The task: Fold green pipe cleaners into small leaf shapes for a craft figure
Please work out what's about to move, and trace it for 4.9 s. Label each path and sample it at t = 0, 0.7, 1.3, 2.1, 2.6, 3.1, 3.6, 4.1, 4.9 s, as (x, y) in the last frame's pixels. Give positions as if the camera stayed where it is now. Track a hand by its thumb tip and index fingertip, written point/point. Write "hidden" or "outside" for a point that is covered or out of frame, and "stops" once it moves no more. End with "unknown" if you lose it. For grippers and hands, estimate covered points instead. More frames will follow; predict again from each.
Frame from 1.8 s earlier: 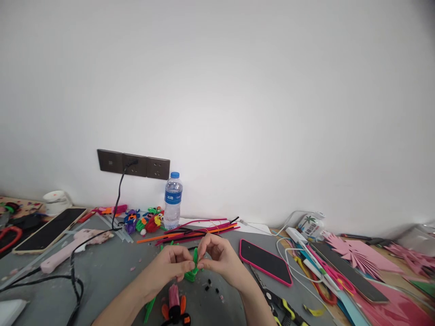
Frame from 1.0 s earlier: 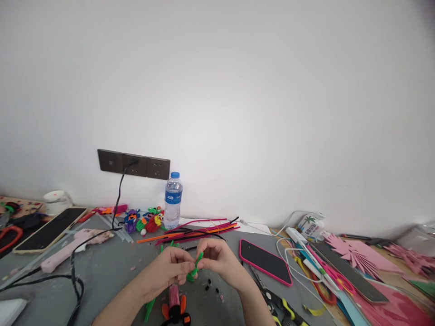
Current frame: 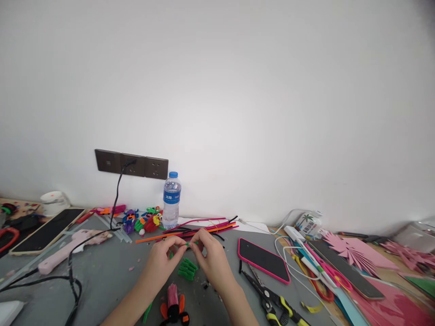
green pipe cleaner: (188, 244) (188, 248) (189, 261) (191, 262) (191, 262) (191, 262) (191, 262) (190, 264) (190, 258)
green pipe cleaner: hidden hidden hidden hidden (170, 261) (187, 236) (204, 239) (228, 234) (205, 233)
left hand: (185, 246)/(187, 249) (184, 247)/(188, 249) (176, 245)/(176, 249) (169, 259)/(173, 254) (177, 238)/(171, 246) (175, 228)/(171, 238) (191, 246)/(190, 257) (182, 263)/(190, 267) (186, 260)/(186, 263)
right hand: (194, 244)/(193, 249) (194, 250)/(192, 252) (195, 260)/(194, 264) (203, 235)/(204, 244) (198, 238)/(198, 245) (189, 245)/(188, 237) (215, 224)/(206, 228) (223, 223)/(221, 219) (200, 232)/(201, 235)

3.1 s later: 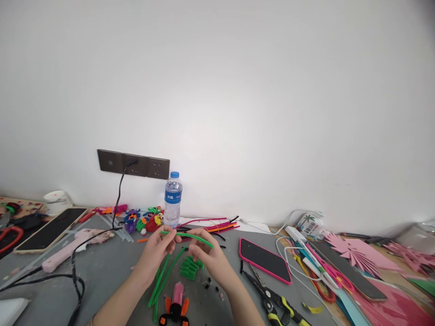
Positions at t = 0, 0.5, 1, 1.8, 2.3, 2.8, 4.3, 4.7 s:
green pipe cleaner: (192, 262) (192, 262) (192, 263) (191, 258) (189, 243) (190, 243) (190, 243) (192, 247)
green pipe cleaner: (188, 235) (205, 239) (229, 234) (206, 233) (207, 236) stops
left hand: (176, 227)/(173, 238) (192, 245)/(192, 257) (183, 262)/(192, 266) (188, 259)/(187, 262) (185, 240)/(186, 237) (184, 240)/(184, 239) (181, 240)/(180, 243) (181, 241)/(180, 244)
right hand: (190, 245)/(189, 237) (217, 224)/(208, 227) (224, 223)/(222, 219) (201, 231)/(202, 235) (197, 235)/(199, 240) (196, 236)/(202, 242) (199, 241)/(197, 242) (200, 245)/(199, 248)

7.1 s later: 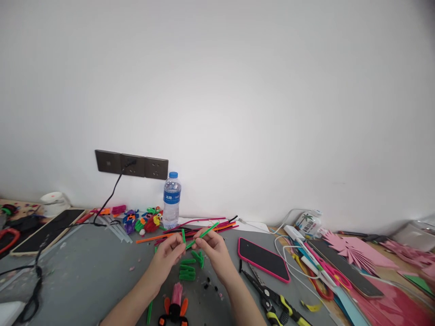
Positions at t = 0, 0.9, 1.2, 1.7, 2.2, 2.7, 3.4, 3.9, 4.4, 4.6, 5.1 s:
left hand: (188, 241)/(181, 252) (190, 241)/(188, 252) (190, 244)/(185, 256) (191, 245)/(187, 254) (189, 245)/(187, 246) (188, 246)/(188, 253) (182, 240)/(185, 239) (185, 242)/(187, 254) (188, 248)/(187, 264) (191, 252)/(189, 257) (189, 249)/(193, 255)
right hand: (196, 237)/(195, 238) (197, 239)/(195, 237) (190, 246)/(189, 247) (193, 241)/(191, 248) (195, 237)/(194, 245) (190, 243)/(190, 258) (200, 232)/(194, 234) (197, 235)/(195, 234) (195, 240)/(194, 242) (196, 237)/(196, 240) (196, 237)/(197, 240)

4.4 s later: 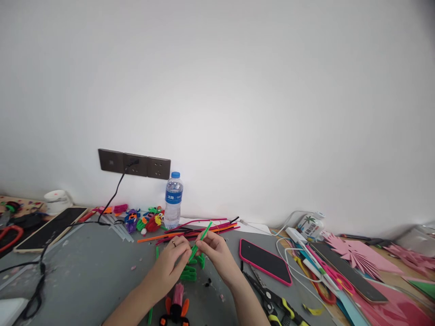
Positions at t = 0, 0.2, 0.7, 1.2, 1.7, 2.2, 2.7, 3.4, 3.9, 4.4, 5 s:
green pipe cleaner: (198, 243) (200, 240) (201, 239) (201, 239) (195, 242) (192, 241) (187, 241) (192, 246) (192, 249) (194, 243) (194, 242)
left hand: (189, 248)/(188, 265) (193, 253)/(191, 257) (190, 250)/(194, 255) (188, 248)/(194, 251) (187, 240)/(185, 239) (186, 239)/(184, 240) (184, 237)/(181, 236) (196, 254)/(186, 256) (194, 258)/(188, 259) (188, 247)/(187, 249) (189, 247)/(187, 251)
right hand: (197, 241)/(196, 243) (198, 237)/(198, 241) (198, 237)/(198, 240) (198, 241)/(199, 241) (192, 241)/(194, 245) (190, 241)/(189, 244) (188, 244)/(190, 246) (195, 245)/(195, 248) (191, 249)/(194, 243) (193, 244)/(196, 243) (193, 242)/(197, 242)

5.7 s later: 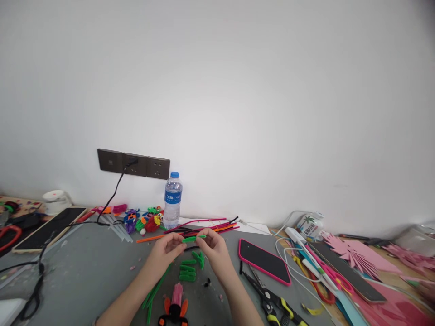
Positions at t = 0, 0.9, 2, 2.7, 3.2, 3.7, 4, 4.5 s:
green pipe cleaner: (192, 239) (183, 238) (181, 237) (184, 239) (178, 235) (179, 235) (186, 246) (188, 247)
left hand: (189, 243)/(185, 242) (184, 239)/(187, 237) (184, 236)/(186, 238) (187, 240)/(189, 239) (181, 234)/(181, 233) (183, 236)/(181, 240) (190, 252)/(185, 258) (189, 247)/(190, 258)
right hand: (195, 237)/(199, 240) (191, 246)/(184, 248) (192, 245)/(190, 240) unknown

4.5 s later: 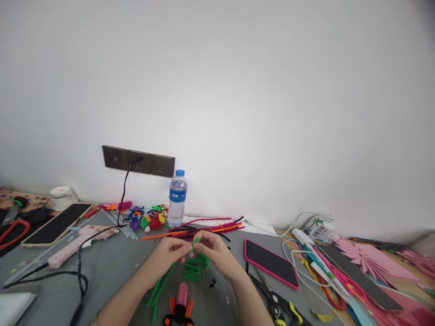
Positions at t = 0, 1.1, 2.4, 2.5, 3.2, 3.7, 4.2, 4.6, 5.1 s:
green pipe cleaner: (194, 247) (191, 244) (191, 248) (189, 250) hidden hidden (195, 249) (190, 238) (190, 240)
green pipe cleaner: hidden hidden hidden hidden (177, 255) (220, 229) (225, 231) (213, 234) (210, 236)
left hand: (194, 247)/(195, 257) (189, 241)/(190, 248) (181, 250)/(183, 252) (180, 253)/(179, 255) (184, 230)/(184, 236) (192, 257)/(196, 260) (190, 248)/(192, 251) (189, 239)/(188, 237) (189, 240)/(189, 238)
right hand: (193, 244)/(194, 246) (196, 242)/(194, 244) (200, 248)/(198, 254) (202, 245)/(199, 251) (181, 253)/(180, 260) (213, 221)/(216, 235) (209, 225)/(209, 227) (198, 233)/(201, 238) (196, 236)/(199, 241)

